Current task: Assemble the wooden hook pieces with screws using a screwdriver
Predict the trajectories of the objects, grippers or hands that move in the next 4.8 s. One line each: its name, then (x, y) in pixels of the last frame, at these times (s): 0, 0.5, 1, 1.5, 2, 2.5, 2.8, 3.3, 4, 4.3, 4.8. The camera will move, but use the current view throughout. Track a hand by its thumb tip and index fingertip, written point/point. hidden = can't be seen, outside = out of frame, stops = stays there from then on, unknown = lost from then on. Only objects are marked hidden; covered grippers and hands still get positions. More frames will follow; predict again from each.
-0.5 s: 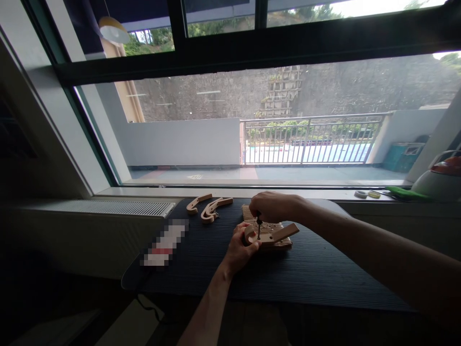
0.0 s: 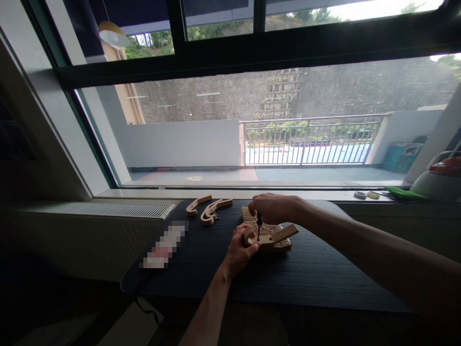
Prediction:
right hand: (265, 219)/(255, 218) (264, 218)/(260, 220) (264, 217)/(256, 219) (262, 217)/(263, 220) (264, 215)/(258, 219) (263, 215)/(263, 219) (265, 217)/(258, 219) (263, 217)/(262, 217) (263, 216)/(259, 218) (265, 214)/(256, 216) (265, 216)/(264, 217)

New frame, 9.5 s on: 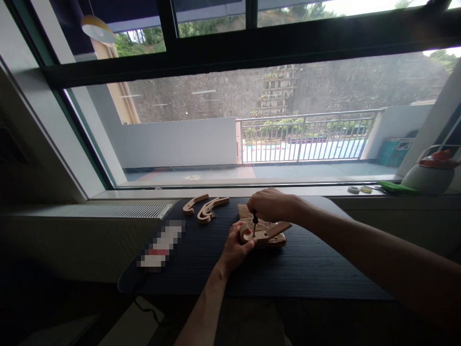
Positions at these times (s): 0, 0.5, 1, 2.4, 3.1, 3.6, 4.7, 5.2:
right hand: (260, 214)/(254, 216) (259, 215)/(257, 214) (258, 213)/(253, 215) (257, 215)/(256, 216) (254, 211)/(255, 213) (251, 210)/(244, 202) (254, 218)/(249, 209) (253, 217)/(249, 211)

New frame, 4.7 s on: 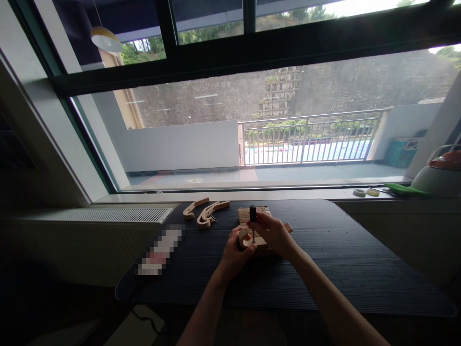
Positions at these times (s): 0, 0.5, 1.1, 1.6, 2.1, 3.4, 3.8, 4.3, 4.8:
right hand: (253, 225)/(247, 215) (252, 223)/(248, 216) (251, 224)/(248, 224) (252, 220)/(250, 216) (252, 221)/(253, 218) (254, 216)/(251, 210) (253, 215)/(255, 211) (256, 217)/(246, 207) (252, 215)/(246, 208)

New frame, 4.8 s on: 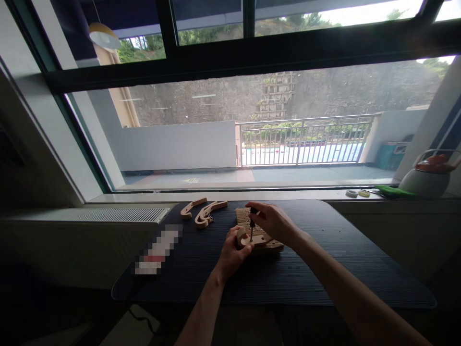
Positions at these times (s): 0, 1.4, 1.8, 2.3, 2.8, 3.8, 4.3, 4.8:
right hand: (250, 214)/(244, 208) (251, 214)/(245, 213) (249, 214)/(248, 214) (252, 214)/(249, 214) (250, 217)/(242, 213) (255, 220)/(251, 220) (254, 220)/(253, 217) (257, 222)/(250, 225)

